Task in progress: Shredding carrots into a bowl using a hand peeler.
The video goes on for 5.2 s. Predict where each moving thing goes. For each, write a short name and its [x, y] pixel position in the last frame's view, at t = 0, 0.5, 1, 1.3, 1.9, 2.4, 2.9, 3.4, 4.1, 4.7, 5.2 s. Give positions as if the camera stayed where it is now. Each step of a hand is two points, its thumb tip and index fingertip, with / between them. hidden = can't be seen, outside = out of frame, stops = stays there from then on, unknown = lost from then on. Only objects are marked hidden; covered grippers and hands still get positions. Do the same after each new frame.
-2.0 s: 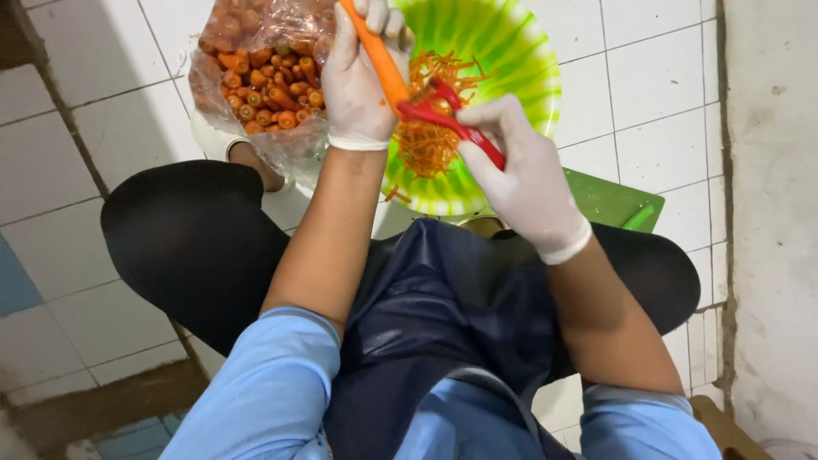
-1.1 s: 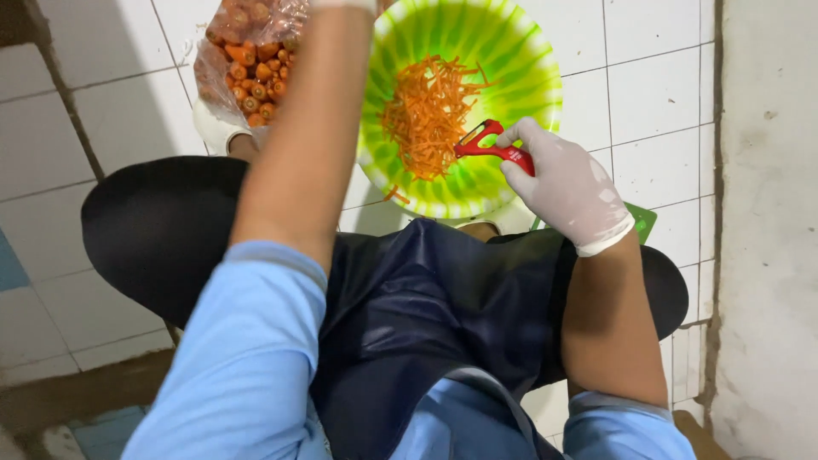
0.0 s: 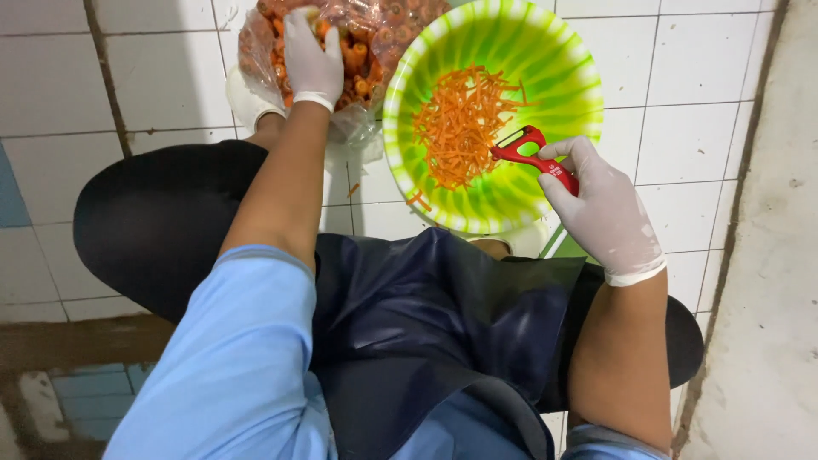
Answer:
red hand peeler: [533, 156] [550, 97] [508, 110] [505, 161] [524, 120] [521, 164] [499, 150] [519, 129] [502, 167] [504, 102] [528, 132]
tapered pointed carrot: hidden [443, 45] [487, 99] [453, 74] [480, 100] [454, 66] [462, 75] [477, 95] [443, 60] [481, 91] [466, 76]
left hand: [331, 32]/[319, 15] outside [466, 56]/[488, 48] [430, 33]/[451, 22] [464, 50]/[492, 50] [427, 18]/[457, 9] [443, 32]/[472, 30] [456, 42]/[488, 46] [410, 15]/[439, 5] [456, 38]/[477, 43] [433, 30]/[462, 31]
right hand: [548, 181]/[548, 159] [566, 141]/[572, 111] [512, 145]/[519, 117] [522, 183]/[523, 166] [530, 159]/[539, 126] [537, 194]/[535, 175] [510, 181]/[512, 159] [532, 164]/[535, 133] [520, 190]/[518, 172] [511, 140]/[518, 107] [533, 166]/[538, 141]

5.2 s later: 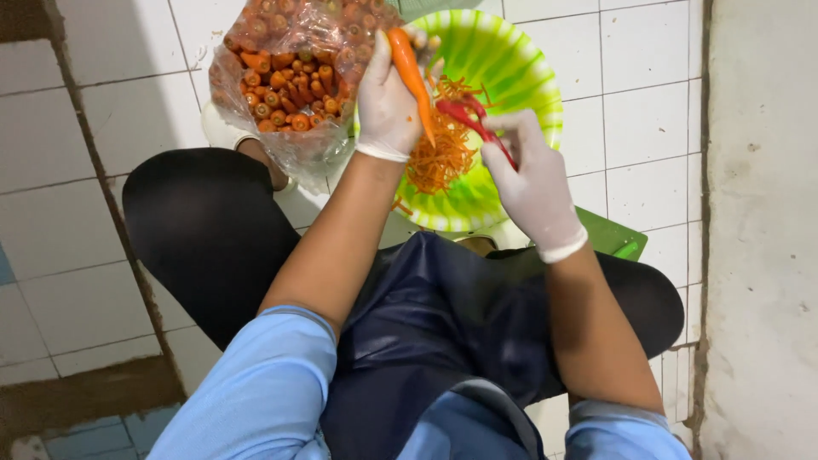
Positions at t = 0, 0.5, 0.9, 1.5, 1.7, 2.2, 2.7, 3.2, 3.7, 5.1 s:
red hand peeler: [476, 124] [455, 155] [473, 117] [461, 158] [472, 113] [459, 161] [459, 98] [471, 122] [455, 176] [508, 90]
tapered pointed carrot: [413, 80] [406, 78] [425, 90] [389, 71] [420, 87] [401, 65] [435, 98] [409, 75] [395, 74] [474, 136]
left hand: [374, 42]/[402, 40] [372, 38]/[406, 33] [402, 46]/[424, 49] [355, 29]/[380, 25] [393, 43]/[419, 41] [364, 33]/[391, 18] [409, 51]/[433, 50] [380, 33]/[410, 30] [370, 38]/[394, 31] [481, 86]/[522, 103]
right hand: [485, 154]/[486, 131] [472, 166]/[469, 148] [485, 145]/[486, 123] [476, 180]/[473, 162] [486, 145]/[486, 124] [479, 183]/[475, 165] [473, 132]/[473, 105] [493, 155]/[487, 133] [473, 188]/[470, 170] [493, 120]/[496, 101]

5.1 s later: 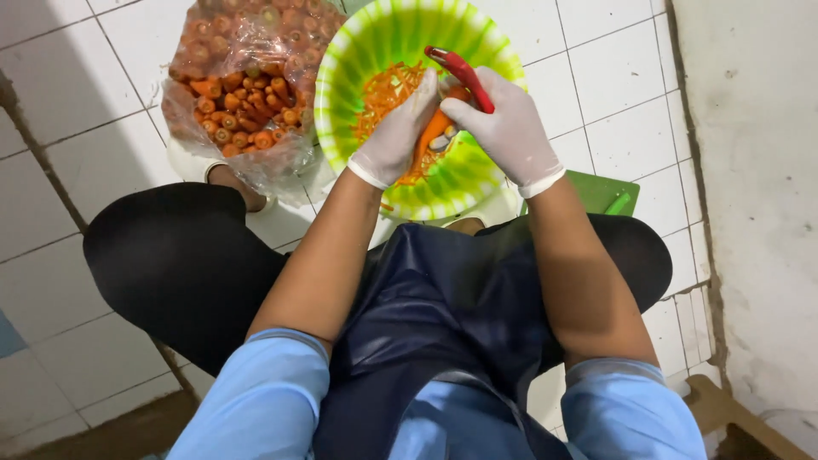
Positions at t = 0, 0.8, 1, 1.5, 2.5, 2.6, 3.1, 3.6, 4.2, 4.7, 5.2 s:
red hand peeler: [463, 74] [471, 71] [444, 89] [422, 98] [398, 109] [411, 132] [412, 131] [409, 117] [419, 89] [429, 122] [431, 128]
tapered pointed carrot: [436, 125] [428, 75] [407, 80] [381, 77] [365, 66] [359, 67] [364, 65] [362, 60] [369, 63] stops
left hand: [433, 73]/[480, 85] [413, 72]/[427, 62] [385, 62]/[412, 69] [354, 51]/[376, 55] [342, 47]/[358, 33] [328, 44]/[342, 31] [341, 41]/[355, 21] [342, 37]/[353, 14] [337, 35]/[363, 13] [332, 33]/[354, 23] [340, 35]/[355, 21]
right hand: [451, 106]/[453, 87] [458, 98]/[460, 83] [435, 116]/[441, 98] [442, 128]/[439, 97] [415, 139]/[414, 114] [429, 155]/[428, 134] [430, 156]/[429, 134] [426, 144]/[427, 125] [445, 120]/[446, 97] [445, 145]/[446, 130] [449, 150]/[451, 134]

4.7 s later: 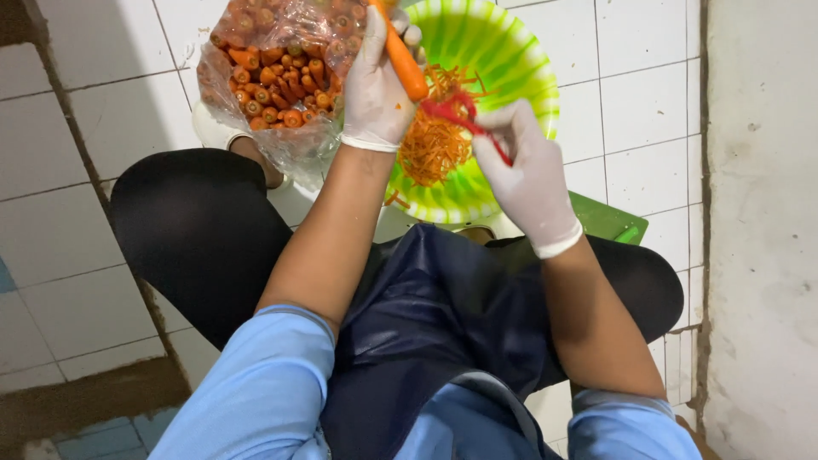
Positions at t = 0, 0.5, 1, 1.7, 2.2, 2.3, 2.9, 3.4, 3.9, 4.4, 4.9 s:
red hand peeler: [464, 121] [465, 127] [462, 131] [474, 117] [447, 83] [437, 84] [436, 81] [461, 91] [459, 136] [443, 89] [458, 103]
tapered pointed carrot: [400, 54] [406, 56] [401, 55] [400, 61] [416, 59] [414, 57] [412, 56] [414, 57] [402, 55] [417, 56] [424, 51]
left hand: [371, 19]/[393, 11] [379, 22]/[395, 9] [371, 17]/[389, 7] [370, 16]/outside [392, 24]/[409, 1] [391, 24]/[405, 3] [383, 21]/[397, 9] [392, 22]/[398, 3] [372, 23]/[376, 3] [398, 27]/[405, 10] [414, 35]/[423, 12]
right hand: [477, 146]/[480, 130] [481, 152]/[485, 135] [477, 156]/[479, 136] [488, 142]/[492, 122] [460, 114]/[465, 91] [454, 116]/[457, 94] [454, 115]/[460, 91] [479, 122]/[482, 98] [476, 152]/[477, 135] [456, 117]/[458, 95] [473, 135]/[473, 112]

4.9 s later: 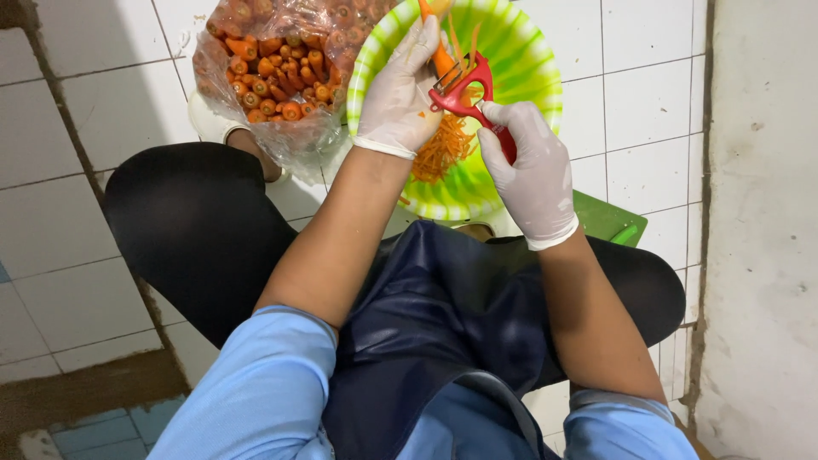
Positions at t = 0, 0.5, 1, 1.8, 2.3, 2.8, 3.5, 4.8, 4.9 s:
red hand peeler: [472, 103] [498, 112] [470, 86] [509, 116] [470, 132] [460, 137] [456, 137] [451, 132] [449, 133]
tapered pointed carrot: [437, 49] [409, 40] [428, 48] [405, 41] hidden hidden hidden hidden hidden
left hand: [428, 32]/[438, 9] [371, 4]/outside [424, 23]/outside [368, 10]/outside outside [284, 44]/[283, 48] [306, 82]/[293, 71] [260, 71]/[258, 69] [247, 60]/[246, 61]
right hand: [485, 137]/[486, 113] [506, 141]/[512, 118] [486, 119]/[487, 93] [521, 138]/[523, 116] [487, 147]/[484, 127] [480, 150]/[476, 128] [474, 150]/[472, 128] [469, 146]/[467, 123] [467, 145]/[466, 123]

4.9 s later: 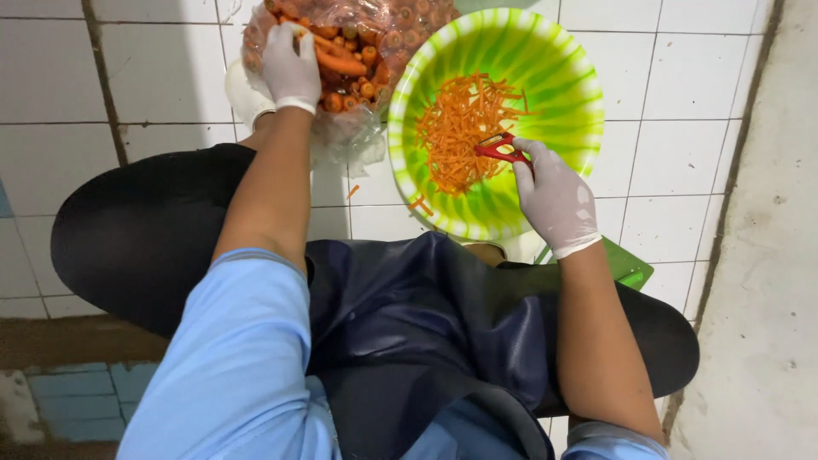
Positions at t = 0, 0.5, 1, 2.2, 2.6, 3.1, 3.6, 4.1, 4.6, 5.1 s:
red hand peeler: [504, 151] [528, 124] [501, 138] [496, 128] [496, 126] [504, 146] [503, 165] [510, 172] [501, 176] [495, 157]
long curved carrot: [334, 61] [417, 106] [461, 145] [473, 108] [475, 99] [444, 80] [453, 81] [443, 83] [450, 78] [456, 78]
slender carrot: [329, 46] [425, 96] hidden hidden [484, 155] [484, 155] [484, 155] [484, 155] [484, 155] hidden
left hand: [309, 39]/[307, 40] [389, 68]/[396, 64] [439, 113]/[440, 117] [461, 72]/[492, 78] [460, 67]/[477, 71] [428, 44]/[444, 50] [439, 43]/[454, 59] [439, 39]/[446, 62] [432, 26]/[458, 34] [437, 26]/[464, 40]
right hand: [520, 167]/[521, 144] [518, 145]/[519, 123] [495, 151]/[498, 164] [490, 154]/[491, 128] [506, 152]/[509, 124] [513, 170]/[518, 153] [516, 181]/[520, 169] [522, 191]/[524, 174] [515, 192]/[516, 176] [509, 182]/[513, 164]

